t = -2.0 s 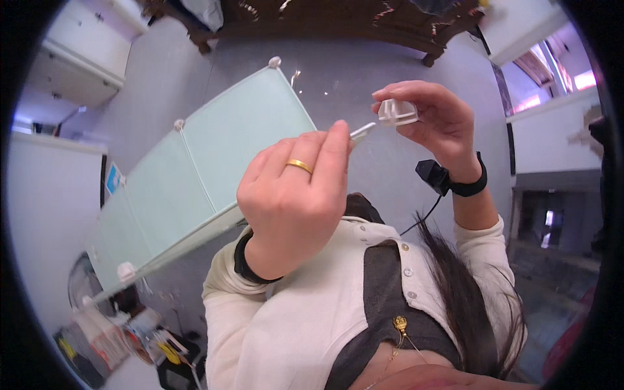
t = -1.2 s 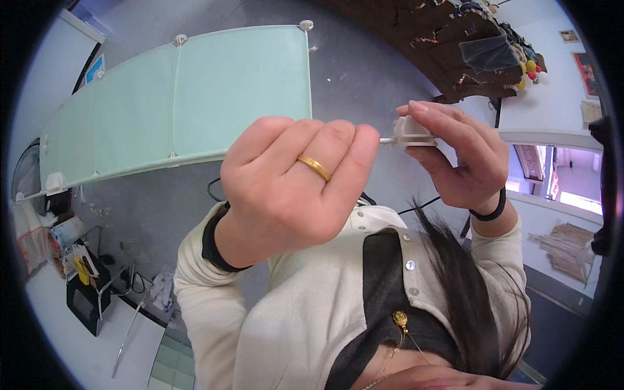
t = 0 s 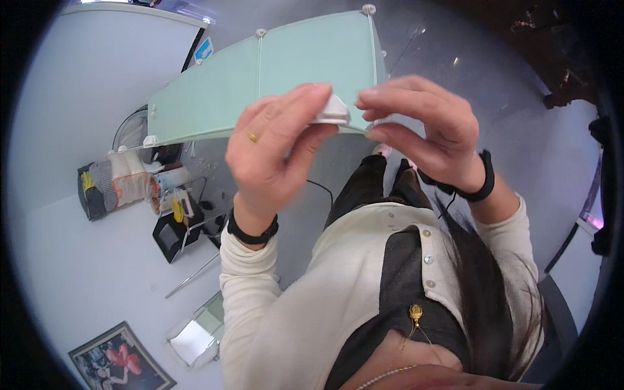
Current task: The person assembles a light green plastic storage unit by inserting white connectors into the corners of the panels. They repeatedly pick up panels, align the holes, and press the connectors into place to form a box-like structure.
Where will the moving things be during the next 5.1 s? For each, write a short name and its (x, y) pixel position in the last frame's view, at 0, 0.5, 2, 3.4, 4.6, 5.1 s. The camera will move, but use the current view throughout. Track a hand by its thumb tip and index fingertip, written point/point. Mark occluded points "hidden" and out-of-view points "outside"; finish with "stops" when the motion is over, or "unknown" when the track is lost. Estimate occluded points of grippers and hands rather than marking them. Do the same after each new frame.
white round plastic connector: (333, 110) (324, 79) (137, 128) (137, 128) hidden hidden
left hand: (326, 124)/(321, 88) (323, 113)/(328, 81) (198, 225)/(196, 223) (151, 132)/(153, 132) (154, 109)/(155, 113) (165, 117)/(167, 119)
right hand: (373, 136)/(356, 103) (369, 104)/(363, 91) (190, 182)/(192, 178) (159, 124)/(163, 124) (186, 65)/(189, 65) (203, 80)/(205, 80)

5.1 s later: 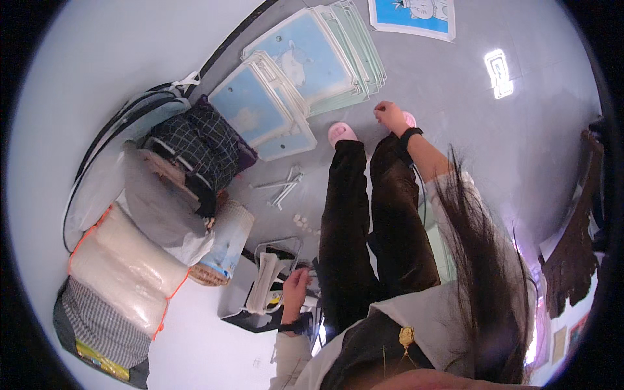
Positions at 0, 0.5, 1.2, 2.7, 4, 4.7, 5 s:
stack of light green panels: (331, 58) (333, 63) (278, 76) (239, 90) (288, 84) (545, 313) (554, 317)
blue cartoon rabbit panel: (297, 60) (297, 60) (271, 77) (245, 93) (243, 109) stops
left hand: (305, 273)/(308, 271) (312, 258)/(313, 257) (307, 271)/(309, 268) (319, 285)/(322, 282) (326, 281)/(327, 276) (492, 296)/(486, 254) (585, 273)/(587, 241)
right hand: (374, 111)/(376, 111) (362, 97)/(363, 95) (326, 115)/(322, 108) (258, 123)/(264, 104) (353, 87)/(354, 80) (512, 338)/(515, 325) (509, 339)/(511, 322)

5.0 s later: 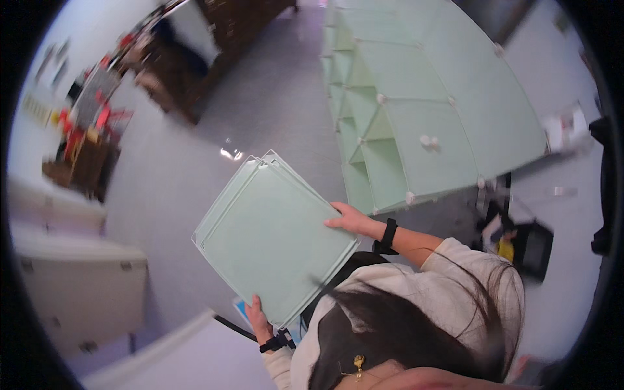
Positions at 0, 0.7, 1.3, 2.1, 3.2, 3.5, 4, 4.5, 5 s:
white round plastic connector: (435, 143) (435, 143) (435, 143) (519, 225) (554, 166) (554, 162) (550, 161) (549, 158) (549, 155)
stack of light green panels: (273, 239) (361, 98) (389, 74) (422, 57) stops
left hand: (255, 294)/(252, 287) (307, 88)/(307, 94) (351, 41)/(346, 51) (357, 30)/(364, 28) (545, 145)/(546, 145) (545, 146)/(544, 146) (543, 149)/(544, 148) (541, 145)/(544, 146) (539, 141)/(540, 140)
right hand: (325, 223)/(324, 212) (397, 156)/(401, 163) (411, 110)/(407, 119) (513, 223)/(518, 221) (553, 170)/(556, 165) (552, 166)/(557, 160) (546, 163)/(551, 159) (544, 160)/(549, 157) (563, 147)/(549, 141)

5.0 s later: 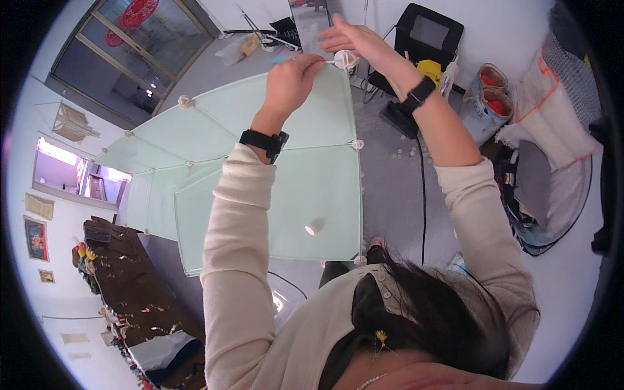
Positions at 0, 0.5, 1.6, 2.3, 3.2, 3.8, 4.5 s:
stack of light green panels: (195, 214) (195, 214) (227, 214) (231, 222) (199, 216) (214, 220) (214, 220)
light green square panel: hidden hidden hidden (229, 227) (228, 242) (385, 240) (388, 204)
left hand: (320, 65)/(318, 59) (325, 68)/(328, 61) (191, 260)/(189, 259) (181, 257)/(183, 251) (174, 259)/(171, 250) (199, 247)/(194, 239) (370, 257)/(363, 226)
right hand: (335, 22)/(320, 40) (309, 48)/(322, 65) (271, 242)/(276, 232) (249, 249)/(250, 242) (279, 233)/(281, 237) (447, 283)/(466, 255) (426, 224)/(437, 190)

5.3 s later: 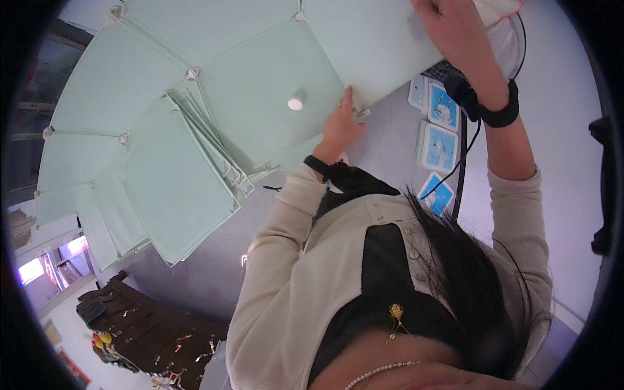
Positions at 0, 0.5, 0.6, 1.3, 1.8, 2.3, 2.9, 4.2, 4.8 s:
light green square panel: (371, 39) (373, 48) (372, 45) (375, 24) (371, 19) outside outside outside (360, 0)
left hand: (364, 124)/(347, 90) (366, 120)/(358, 107) (366, 117)/(358, 103) (368, 115)/(358, 102) (368, 116)/(359, 103) (335, 22)/(336, 14) outside outside outside
right hand: (425, 1)/outside outside outside (425, 4)/outside (425, 4)/outside (425, 12)/outside (414, 15)/outside outside outside

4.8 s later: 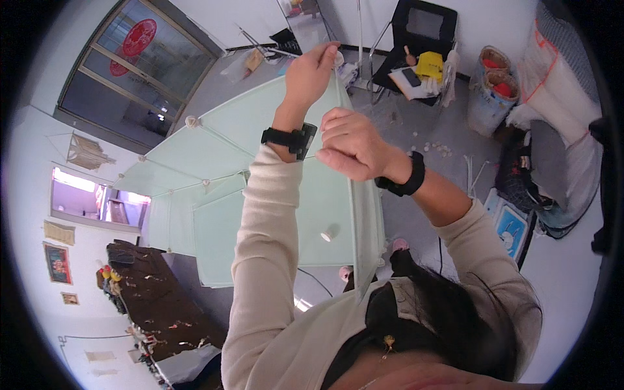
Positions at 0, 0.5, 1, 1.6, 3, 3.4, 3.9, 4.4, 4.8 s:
stack of light green panels: (216, 234) (216, 234) (216, 234) (216, 234) (216, 234) (216, 234) (237, 236) (204, 236) (195, 238)
light green square panel: (363, 200) (360, 208) (365, 207) (370, 220) (344, 203) (362, 207) stops
left hand: (333, 48)/(334, 52) (324, 56)/(329, 64) (324, 59)/(331, 66) (323, 54)/(328, 49) (374, 287)/(372, 274) (317, 283)/(301, 258) (226, 277)/(234, 272) (193, 267)/(199, 264) (195, 270)/(201, 275)
right hand: (320, 157)/(335, 160) (318, 170)/(333, 169) (318, 169)/(341, 167) (337, 149)/(333, 151) (370, 272)/(352, 238) (390, 311)/(386, 285) (278, 251)/(291, 241) (226, 260)/(228, 254) (225, 260)/(229, 255)

